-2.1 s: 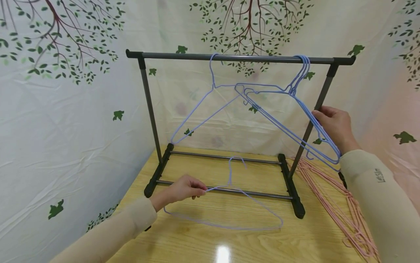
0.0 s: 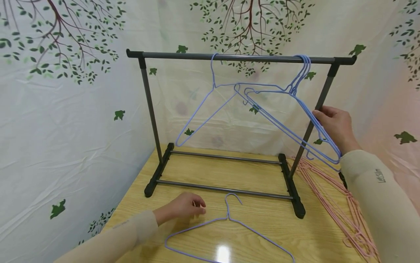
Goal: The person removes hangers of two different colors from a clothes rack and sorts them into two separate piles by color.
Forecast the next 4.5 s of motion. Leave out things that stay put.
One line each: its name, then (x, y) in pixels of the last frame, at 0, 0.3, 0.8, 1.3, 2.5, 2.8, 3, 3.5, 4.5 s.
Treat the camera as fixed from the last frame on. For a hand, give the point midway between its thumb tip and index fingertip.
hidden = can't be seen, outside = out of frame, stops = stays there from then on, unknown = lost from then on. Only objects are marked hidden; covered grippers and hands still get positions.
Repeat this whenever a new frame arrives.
light blue wire hanger: (212, 104) (212, 104) (212, 104) (212, 104) (209, 102) (207, 101) (206, 100) (203, 97) (198, 132)
left hand: (206, 210) (209, 198) (191, 154) (189, 106) (201, 103) (197, 103) (194, 103) (188, 104) (176, 133)

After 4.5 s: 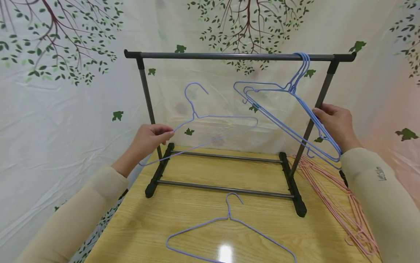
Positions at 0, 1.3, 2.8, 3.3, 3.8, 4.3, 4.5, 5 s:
light blue wire hanger: (198, 131) (222, 208) (227, 232) (227, 232) stops
left hand: (175, 133) (199, 199) (208, 220) (207, 220) (207, 216) (216, 195) (225, 178) (260, 142)

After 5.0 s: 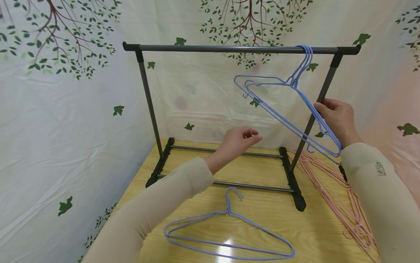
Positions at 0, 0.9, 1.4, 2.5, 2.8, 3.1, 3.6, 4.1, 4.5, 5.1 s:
blue hanger with small hooks: (287, 105) (287, 105) (287, 104) (251, 111) (247, 112) (232, 112) (211, 105) (211, 91) (208, 96) (192, 120)
left hand: (261, 137) (307, 107) (313, 110) (267, 109) (257, 107) (238, 107) (201, 102) (188, 93) (183, 97) (163, 118)

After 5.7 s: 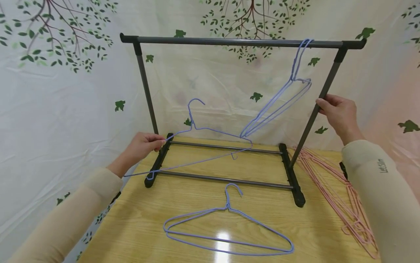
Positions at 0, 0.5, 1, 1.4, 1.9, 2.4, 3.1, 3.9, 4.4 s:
blue hanger with small hooks: (194, 146) (201, 165) (214, 187) (222, 205) (221, 213) (225, 215) (231, 214) (229, 223) (228, 228)
left hand: (166, 142) (175, 157) (188, 175) (195, 189) (195, 197) (199, 198) (201, 197) (202, 203) (201, 206)

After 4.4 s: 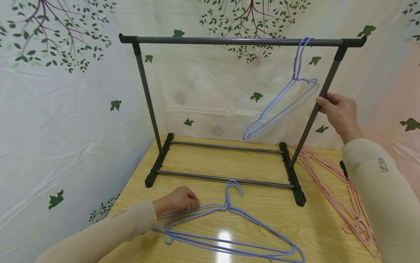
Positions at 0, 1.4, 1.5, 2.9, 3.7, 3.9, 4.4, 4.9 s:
blue hanger with notched shoulders: (283, 99) (283, 99) (283, 99) (278, 86) (249, 86) (240, 88) (214, 95) (196, 91)
left hand: (200, 206) (249, 114) (255, 112) (261, 99) (230, 99) (221, 100) (194, 105) (173, 106)

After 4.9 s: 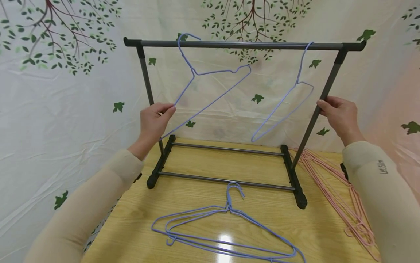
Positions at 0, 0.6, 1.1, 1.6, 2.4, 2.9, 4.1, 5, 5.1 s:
blue hanger with notched shoulders: (199, 94) (191, 123) (207, 168) (224, 207) (227, 224) (226, 227) stops
left hand: (176, 108) (167, 132) (179, 167) (194, 197) (199, 211) (199, 213) (234, 131) (280, 108) (279, 108)

